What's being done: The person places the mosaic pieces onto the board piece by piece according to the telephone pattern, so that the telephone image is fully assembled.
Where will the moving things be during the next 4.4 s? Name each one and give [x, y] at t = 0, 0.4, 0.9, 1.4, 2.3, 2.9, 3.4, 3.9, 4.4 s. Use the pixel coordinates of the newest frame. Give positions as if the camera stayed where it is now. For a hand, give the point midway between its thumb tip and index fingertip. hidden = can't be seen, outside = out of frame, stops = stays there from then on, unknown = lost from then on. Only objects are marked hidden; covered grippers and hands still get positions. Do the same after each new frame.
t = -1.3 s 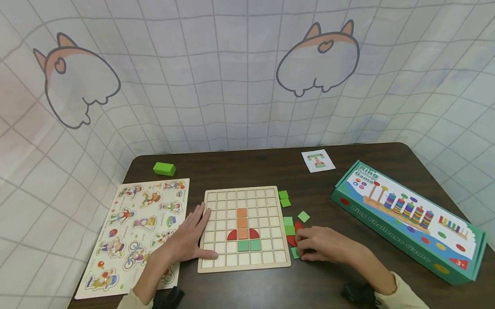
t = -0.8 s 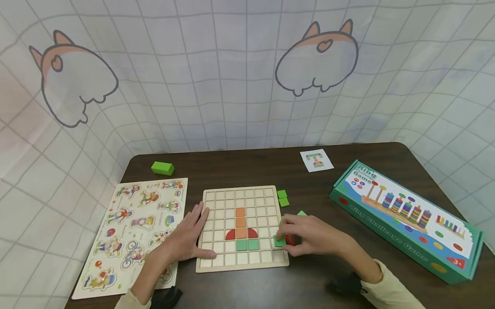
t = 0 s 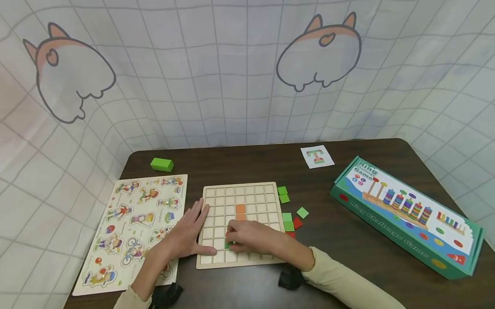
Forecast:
green square tile: [285, 198] [285, 198] [285, 198] [285, 198] [284, 199] [287, 193] [243, 194] [239, 200] [241, 199]
right hand: [231, 243] [233, 243] [278, 202] [291, 194] [287, 204] [287, 196] [244, 194] [238, 200] [239, 199]

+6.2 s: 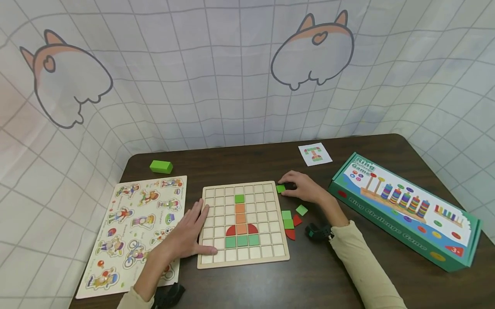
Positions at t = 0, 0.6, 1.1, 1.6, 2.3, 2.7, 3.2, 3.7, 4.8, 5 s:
green square tile: [281, 189] [280, 183] [252, 197] stops
green square tile: [288, 224] [288, 224] [288, 224] [288, 224] [288, 224] [288, 224] [288, 224] [288, 224] [285, 207] [256, 199]
right hand: [279, 188] [277, 184] [252, 198] [247, 199] [248, 199] [249, 201] [280, 219] [288, 225] [284, 211] [257, 201]

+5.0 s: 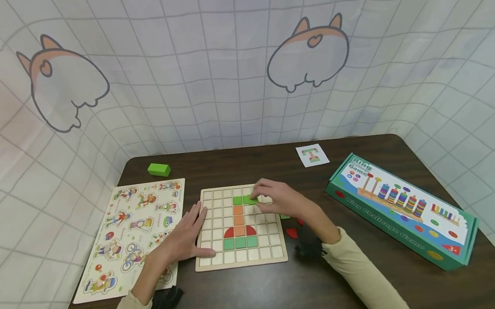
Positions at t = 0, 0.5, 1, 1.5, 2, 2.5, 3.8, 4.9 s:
green square tile: [254, 201] [228, 201] stops
right hand: [254, 202] [227, 202] [227, 202] [237, 197] [286, 209] [297, 218] [300, 223] [298, 224]

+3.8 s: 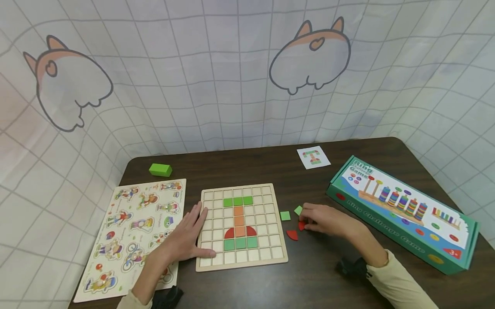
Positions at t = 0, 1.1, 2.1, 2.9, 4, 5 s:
red quarter-circle tile: [302, 225] [300, 225] [255, 196] stops
right hand: [300, 225] [298, 226] [255, 195] [255, 198] [285, 227] [291, 235]

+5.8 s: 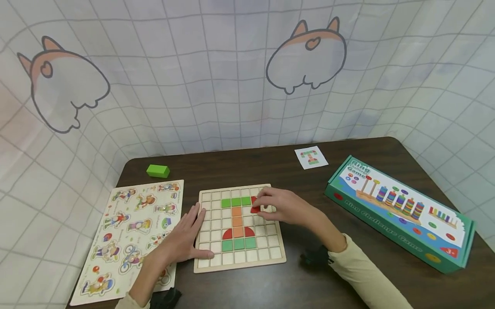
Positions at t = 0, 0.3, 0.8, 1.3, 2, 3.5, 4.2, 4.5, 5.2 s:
light green square tile: [296, 210] [296, 210] [296, 210] [296, 210] hidden [288, 207] [256, 211] stops
red quarter-circle tile: [255, 209] [217, 202] stops
right hand: [255, 209] [220, 203] [216, 203] [215, 203] [242, 200] [284, 209] [256, 210] [256, 211] [280, 219]

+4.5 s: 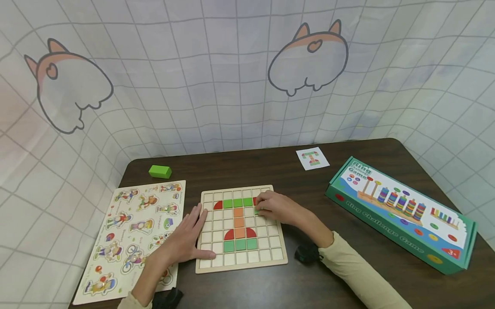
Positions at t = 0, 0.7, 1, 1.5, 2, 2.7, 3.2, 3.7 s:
light green square tile: [285, 217] [285, 217] [284, 217] [275, 208] [219, 214] stops
right hand: [257, 212] [282, 220] [285, 221] [273, 210] [220, 213] [221, 215] [251, 221] [268, 223]

